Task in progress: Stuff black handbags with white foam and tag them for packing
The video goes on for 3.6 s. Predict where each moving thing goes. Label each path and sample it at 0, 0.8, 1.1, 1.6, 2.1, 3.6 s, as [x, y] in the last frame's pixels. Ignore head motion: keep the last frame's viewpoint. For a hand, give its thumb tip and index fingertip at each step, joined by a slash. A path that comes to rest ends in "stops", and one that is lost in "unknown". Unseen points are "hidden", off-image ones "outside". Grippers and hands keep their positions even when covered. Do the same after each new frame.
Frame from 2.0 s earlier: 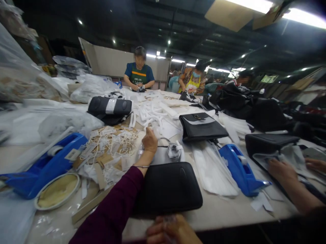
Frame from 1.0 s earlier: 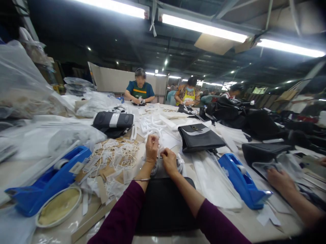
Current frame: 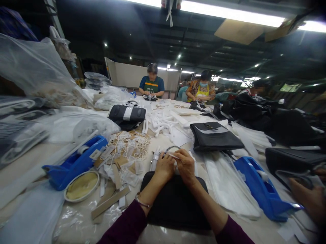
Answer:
black handbag: [173, 197] [179, 194] [179, 193] [181, 196] [183, 203] [168, 197]
translucent white wrapping strip: [173, 157] [176, 183] [177, 183] [178, 179] [179, 189] [173, 181]
short piece of translucent tape: hidden outside outside outside outside [173, 222]
left hand: [176, 164]/[177, 160] [172, 160]/[176, 160] [173, 161]/[178, 161] [171, 191]/[183, 188] [173, 198]/[183, 194] [173, 208]/[181, 197]
right hand: [175, 155]/[170, 156] [180, 198]/[172, 196] [178, 206]/[172, 198] [175, 219]/[173, 202] outside [173, 212]/[170, 215]

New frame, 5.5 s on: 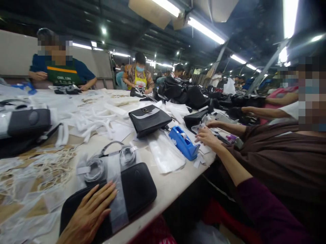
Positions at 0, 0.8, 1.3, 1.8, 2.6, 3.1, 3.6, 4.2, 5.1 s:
black handbag: [110, 193] [110, 194] [117, 194] [119, 197] [118, 195] [110, 193] [109, 195] [113, 196] [119, 197]
translucent white wrapping strip: [117, 192] [117, 193] [116, 194] [115, 207] [114, 196] [117, 194] [118, 192] [116, 194] [116, 206]
right hand: [196, 137]/[196, 139] [200, 153]/[202, 158] [152, 169]/[154, 176] [108, 179]/[114, 179] [119, 153]/[114, 152] [198, 137]/[197, 138] [194, 138]/[196, 138] [194, 154]/[195, 158] [102, 181]/[106, 180]

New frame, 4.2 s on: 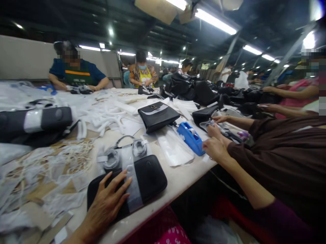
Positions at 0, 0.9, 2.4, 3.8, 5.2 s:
translucent white wrapping strip: [131, 178] [133, 187] [130, 179] stops
brown paper hang tag with string: hidden hidden hidden [79, 146] [106, 137]
left hand: [125, 192]/[132, 179] [127, 193]/[131, 180] [94, 184]/[99, 176] [79, 151]/[79, 150] [91, 106]/[94, 98]
right hand: [202, 146]/[203, 149] [118, 167]/[121, 166] [128, 136]/[125, 135] [107, 138]/[103, 139] [99, 119]/[101, 123]

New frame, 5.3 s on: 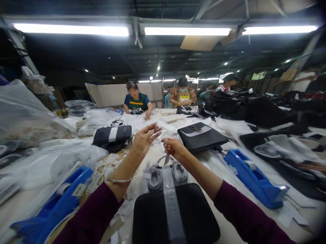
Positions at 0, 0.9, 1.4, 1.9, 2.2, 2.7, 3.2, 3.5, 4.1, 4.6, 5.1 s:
brown paper hang tag with string: [167, 157] [172, 159] [172, 158] [176, 154] [172, 152] [170, 156] [176, 155] [178, 148] [183, 142] [181, 147] [180, 156]
left hand: [157, 132]/[157, 125] [173, 161]/[170, 161] [170, 163]/[170, 163] [171, 158]/[170, 160] [169, 156]/[165, 154] [165, 157]/[161, 153] [169, 158]/[172, 158] [170, 152]/[175, 149] [168, 153]/[171, 150] [167, 150]/[170, 151] [171, 147]/[171, 144]
right hand: [162, 139]/[162, 142] [170, 159]/[170, 159] [170, 157]/[172, 158] [176, 152]/[173, 151] [174, 152]/[171, 149] [174, 155]/[172, 154] [178, 161]/[171, 152] [176, 151]/[174, 153] [180, 143]/[177, 144] [181, 147]/[177, 146] [197, 157]/[190, 151]

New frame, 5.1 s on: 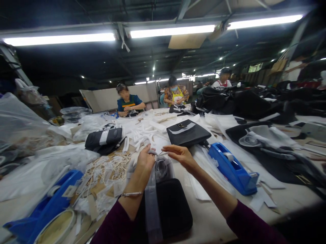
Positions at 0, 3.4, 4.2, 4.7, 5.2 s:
brown paper hang tag with string: [159, 153] [136, 238] stops
black leather strap tag: hidden [216, 130] outside outside outside
left hand: [152, 146]/[151, 143] [109, 216]/[121, 202] [69, 238]/[83, 224] outside/[117, 225] outside
right hand: [168, 153]/[165, 148] [218, 116]/[220, 115] [77, 243]/[86, 223] outside outside

